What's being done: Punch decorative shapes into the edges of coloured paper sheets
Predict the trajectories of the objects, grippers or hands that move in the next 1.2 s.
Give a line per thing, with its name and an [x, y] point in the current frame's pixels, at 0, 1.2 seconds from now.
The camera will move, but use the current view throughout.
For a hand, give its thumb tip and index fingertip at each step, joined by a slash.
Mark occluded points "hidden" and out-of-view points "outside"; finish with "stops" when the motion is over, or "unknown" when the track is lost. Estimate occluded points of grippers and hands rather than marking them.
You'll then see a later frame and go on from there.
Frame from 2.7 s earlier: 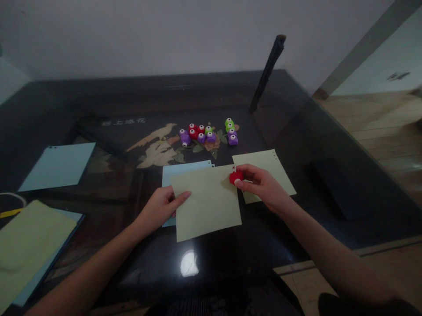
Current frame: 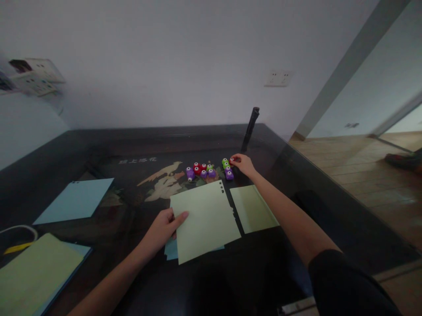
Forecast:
pale green paper sheet: [204, 219] [211, 235]
left hand: [191, 213]/[186, 223] [196, 229]/[191, 240]
right hand: [231, 159]/[231, 157] [237, 209]/[241, 211]

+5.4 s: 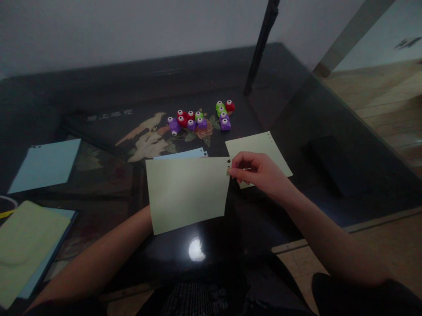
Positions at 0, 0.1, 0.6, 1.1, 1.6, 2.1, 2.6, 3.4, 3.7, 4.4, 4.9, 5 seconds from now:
pale green paper sheet: [189, 191] [193, 200] [205, 222] [213, 214] [212, 190] [211, 180] [270, 144] [260, 160] [260, 160] stops
right hand: [227, 172]/[232, 174] [228, 178]/[232, 178] [226, 195]/[230, 194] [232, 184]/[234, 182] [237, 159]/[238, 159] [233, 167]/[238, 165] [292, 142]/[297, 132] [276, 156]/[278, 145] [277, 156]/[278, 147] [234, 181]/[232, 179] [215, 201]/[212, 178] [215, 200]/[210, 179]

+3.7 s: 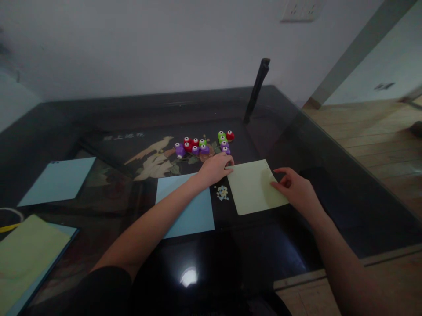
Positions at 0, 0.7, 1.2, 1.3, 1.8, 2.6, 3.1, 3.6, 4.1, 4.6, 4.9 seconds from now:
light blue paper sheet: [185, 205] [185, 205] [185, 205] [185, 205] [185, 205] [188, 202] [193, 192] [189, 212] [179, 198] stops
left hand: [232, 170]/[232, 167] [157, 192]/[159, 185] [163, 193]/[161, 178] [164, 194]/[163, 179] [163, 194]/[165, 182] [162, 191]/[163, 176] [166, 196]/[172, 196] [169, 206]/[164, 217] [160, 193]/[164, 196] stops
right hand: [273, 183]/[274, 173] [232, 206]/[230, 204] [213, 225]/[211, 201] [213, 224]/[210, 202] [213, 223]/[214, 198] [210, 208]/[211, 203] [221, 201]/[224, 192] [216, 215]/[219, 207] [209, 152]/[208, 152] [196, 153]/[197, 147] [200, 154]/[197, 148]

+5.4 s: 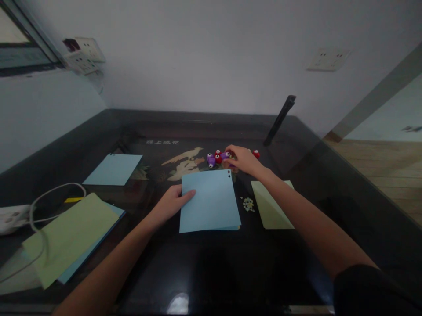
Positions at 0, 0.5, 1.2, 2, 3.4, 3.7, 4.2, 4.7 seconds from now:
light blue paper sheet: [209, 200] [221, 219] [221, 221] [221, 223] [221, 227] stops
purple craft punch: [226, 156] [268, 189] [261, 195] [259, 197] [257, 200] stops
left hand: [197, 192]/[196, 196] [208, 205]/[207, 212] [210, 209]/[206, 218] [209, 210]/[205, 219] [209, 213]/[201, 225] [211, 214]/[205, 226] stops
right hand: [225, 160]/[225, 154] [261, 195]/[259, 186] [261, 197]/[252, 195] [258, 201]/[252, 199] [254, 209]/[251, 202] stops

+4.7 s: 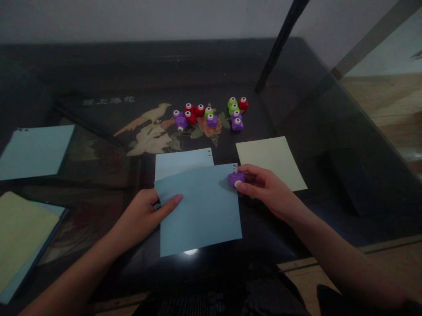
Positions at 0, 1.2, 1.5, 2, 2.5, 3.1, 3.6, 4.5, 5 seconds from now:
light blue paper sheet: [200, 208] [201, 210] [202, 210] [202, 210] [203, 210] [203, 199] [203, 196] [202, 193] [188, 186]
purple craft punch: [237, 180] [237, 181] [237, 180] [237, 180] [237, 179] [238, 178] [238, 171] [243, 169] [250, 167]
left hand: [181, 198]/[178, 209] [183, 198]/[178, 213] [182, 199]/[179, 212] [184, 199]/[180, 212] [183, 199]/[183, 209] [186, 196]/[185, 204] [185, 197]/[184, 203] [184, 189]/[181, 192] [171, 183]/[172, 182]
right hand: [233, 186]/[233, 176] [230, 185]/[230, 178] [231, 184]/[231, 179] [231, 185]/[232, 180] [231, 183]/[232, 178] [231, 179]/[233, 176] [231, 174]/[233, 172] [239, 165]/[236, 162] [250, 157]/[241, 162]

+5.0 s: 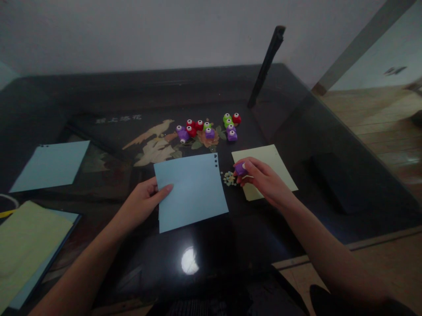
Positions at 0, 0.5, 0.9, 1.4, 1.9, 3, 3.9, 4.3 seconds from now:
light blue paper sheet: [191, 190] [185, 188] [181, 179] [186, 184] [189, 189] [196, 193] [203, 187] [243, 176]
purple craft punch: [241, 169] [248, 166] [249, 163] [250, 127] [245, 123] [244, 122] [239, 123] [239, 123]
left hand: [176, 187]/[176, 187] [169, 184]/[171, 181] [164, 179]/[166, 177] [165, 179]/[170, 179] [169, 183]/[174, 184] [177, 188]/[179, 189] [174, 182]/[174, 187] [207, 154]/[208, 145]
right hand: [243, 162]/[236, 168] [253, 152]/[238, 168] [253, 154]/[244, 159] [246, 128]/[250, 122] [239, 122]/[242, 123] [240, 128]/[241, 122] [223, 176]/[229, 176] [262, 165]/[265, 165]

